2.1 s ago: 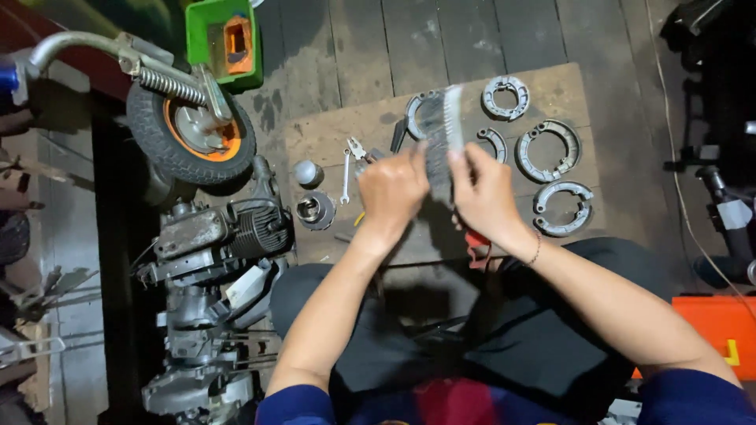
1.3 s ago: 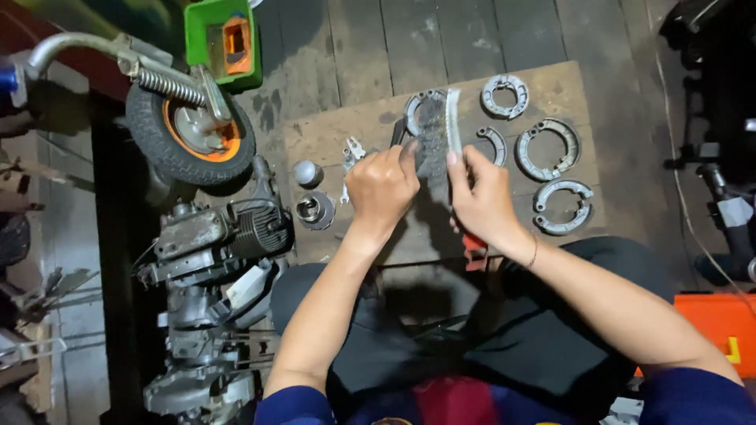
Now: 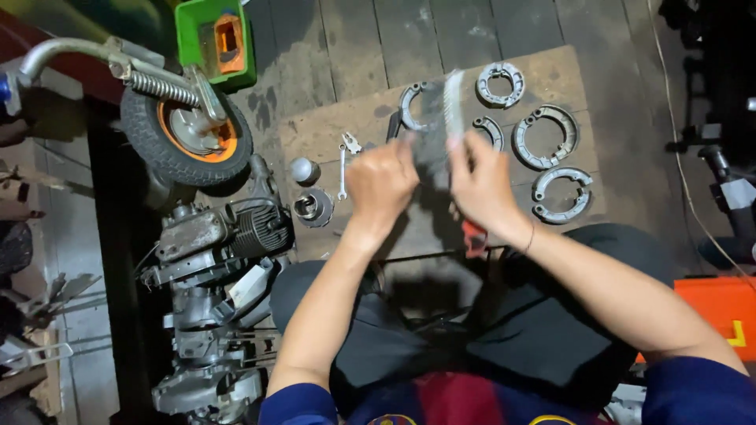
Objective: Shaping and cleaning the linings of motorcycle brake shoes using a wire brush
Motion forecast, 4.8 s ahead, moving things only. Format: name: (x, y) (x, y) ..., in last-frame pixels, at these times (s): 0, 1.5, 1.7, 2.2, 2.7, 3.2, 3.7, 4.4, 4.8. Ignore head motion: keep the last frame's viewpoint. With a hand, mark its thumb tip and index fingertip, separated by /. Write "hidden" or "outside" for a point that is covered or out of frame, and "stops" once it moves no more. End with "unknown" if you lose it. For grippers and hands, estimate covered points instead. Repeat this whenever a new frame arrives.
wire brush with red handle: (456, 149) (465, 139) (452, 161) (455, 164) (472, 141) (454, 155) (448, 167) (463, 145) (454, 167)
curved grey brake shoe: (412, 148) (431, 158) (397, 139) (410, 148) (450, 181) (413, 156) (400, 142) (431, 167) (415, 156)
left hand: (409, 137)/(399, 161) (426, 142)/(415, 168) (398, 129)/(392, 158) (410, 140)/(399, 167) (445, 171)/(428, 190) (416, 145)/(405, 171) (405, 139)/(395, 166) (422, 154)/(406, 179) (413, 147)/(400, 170)
right hand: (454, 143)/(453, 166) (466, 127)/(461, 160) (456, 142)/(454, 172) (458, 146)/(453, 171) (472, 131)/(464, 157) (460, 138)/(457, 168) (447, 152)/(454, 176) (462, 136)/(456, 167) (455, 149)/(449, 177)

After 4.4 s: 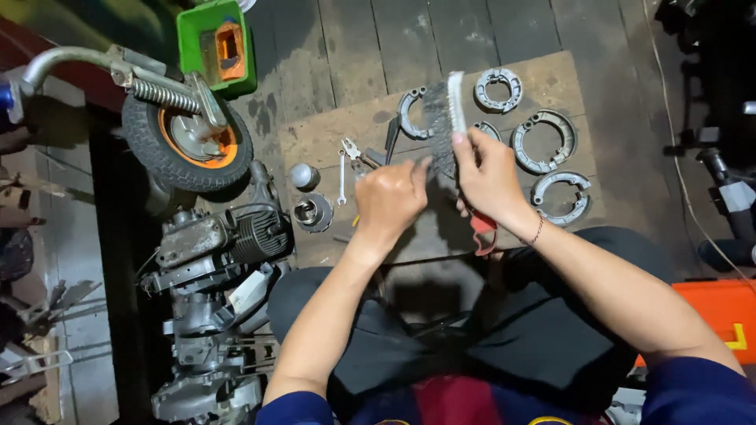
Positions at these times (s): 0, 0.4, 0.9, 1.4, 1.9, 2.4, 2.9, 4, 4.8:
wire brush with red handle: (461, 149) (451, 170) (470, 151) (458, 152) (456, 163) (454, 174) (463, 154) (472, 147) (460, 166)
curved grey brake shoe: (429, 170) (413, 160) (435, 171) (423, 164) (420, 159) (414, 158) (424, 163) (435, 173) (416, 153)

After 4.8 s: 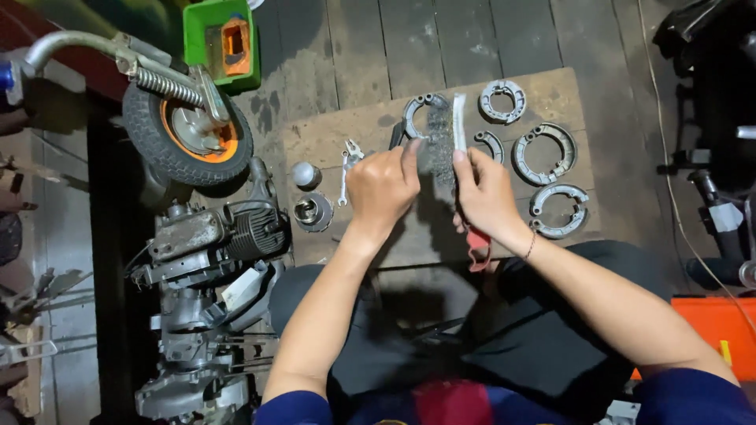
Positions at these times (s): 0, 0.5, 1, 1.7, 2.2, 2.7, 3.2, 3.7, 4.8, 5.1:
curved grey brake shoe: (419, 152) (420, 162) (426, 169) (414, 153) (427, 166) (414, 154) (412, 154) (430, 169) (413, 152) (414, 152)
right hand: (465, 147)/(455, 176) (457, 152)/(449, 178) (463, 146)/(456, 178) (452, 154)/(448, 183) (457, 150)/(450, 177) (454, 147)/(452, 175) (446, 158)/(447, 178) (460, 147)/(461, 173) (451, 153)/(455, 176) (452, 152)/(452, 178)

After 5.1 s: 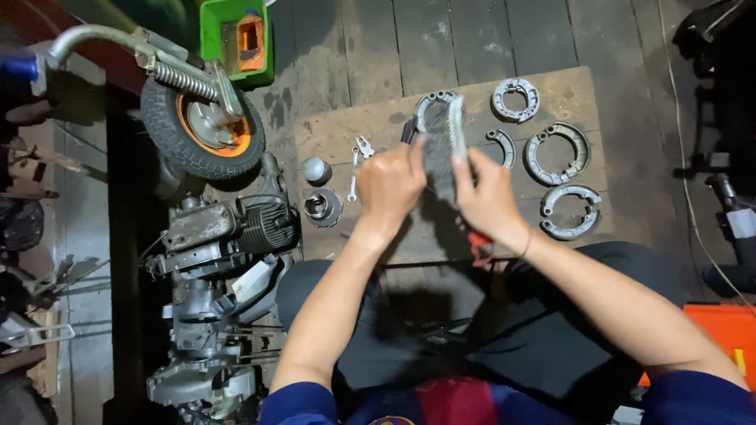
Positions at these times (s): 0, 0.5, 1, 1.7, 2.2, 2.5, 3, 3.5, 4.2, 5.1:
wire brush with red handle: (459, 169) (463, 173) (461, 167) (499, 133) (467, 161) (472, 160) (468, 159) (469, 164) (471, 167) (460, 182)
curved grey brake shoe: (424, 150) (424, 155) (414, 152) (412, 153) (418, 159) (429, 165) stops
left hand: (431, 143)/(410, 171) (413, 133)/(406, 181) (396, 125)/(407, 179) (388, 128)/(400, 176) (410, 148)/(401, 165) (413, 162)/(406, 174) (428, 171)/(417, 180) (421, 163)/(411, 174) stops
right hand: (462, 151)/(462, 177) (469, 154)/(456, 181) (464, 150)/(455, 180) (502, 116)/(494, 149) (461, 158)/(475, 181) (465, 158)/(475, 183) (472, 147)/(473, 172) (463, 159)/(472, 186) (467, 157)/(468, 183) (457, 166)/(458, 188)

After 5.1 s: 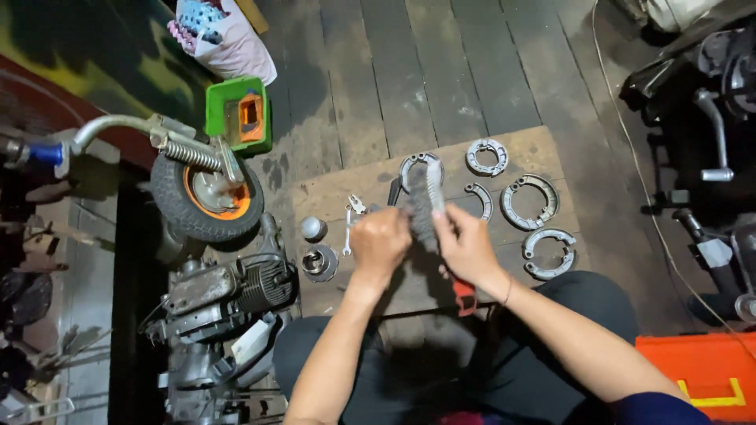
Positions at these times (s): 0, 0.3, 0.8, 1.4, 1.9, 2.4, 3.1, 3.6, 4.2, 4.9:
wire brush with red handle: (439, 226) (443, 226) (448, 210) (451, 209) (447, 214) (433, 238) (470, 195) (495, 189) (447, 229) (438, 237)
curved grey brake shoe: (409, 214) (412, 218) (417, 214) (413, 223) (410, 222) (397, 221) (414, 231) (386, 217) (403, 224) (390, 211)
left hand: (404, 213)/(395, 228) (406, 209)/(397, 224) (408, 204)/(401, 225) (402, 223)/(397, 230) (408, 227)/(395, 235) (397, 230)/(391, 233) (395, 224)/(402, 235) (353, 202)/(382, 238) (389, 211)/(389, 226) (391, 209)/(381, 229)
right hand: (435, 212)/(439, 231) (442, 212)/(440, 233) (448, 197)/(445, 223) (448, 207)/(445, 231) (446, 207)/(440, 231) (438, 217)/(433, 241) (476, 178)/(466, 198) (495, 174)/(485, 202) (441, 226)/(456, 246) (436, 230)/(450, 247)

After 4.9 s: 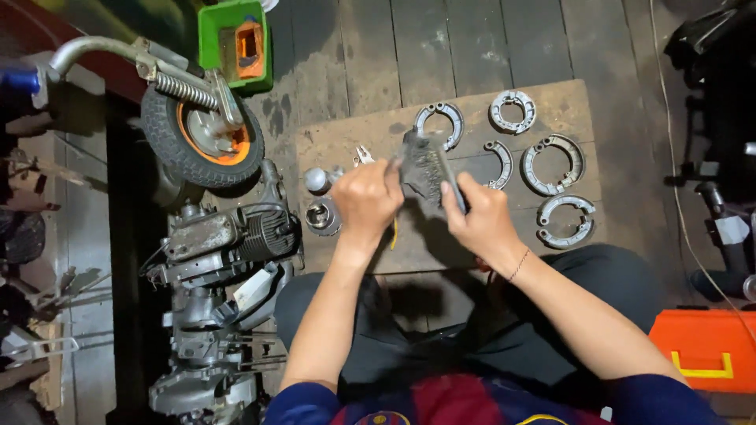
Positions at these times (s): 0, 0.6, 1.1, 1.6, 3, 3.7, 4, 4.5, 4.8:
wire brush with red handle: (449, 195) (440, 198) (442, 197) (440, 198) (493, 158) (471, 166) (500, 152) (479, 165) (514, 140)
curved grey brake shoe: (399, 164) (400, 165) (397, 163) (398, 164) (393, 155) (429, 172) (385, 143) (383, 141) (439, 181)
left hand: (400, 162)/(388, 183) (397, 163)/(381, 180) (404, 166)/(379, 175) (394, 162)/(389, 183) (405, 161)/(383, 162) (442, 202)/(430, 191) (398, 158)/(375, 153) (405, 174)/(390, 167) (422, 192)/(415, 185)
right hand: (448, 187)/(460, 206) (434, 198)/(445, 216) (434, 199)/(447, 216) (443, 189)/(455, 206) (490, 147)/(481, 178) (475, 149)/(483, 177) (490, 147)/(493, 175) (472, 159)/(479, 183) (507, 134)/(507, 161)

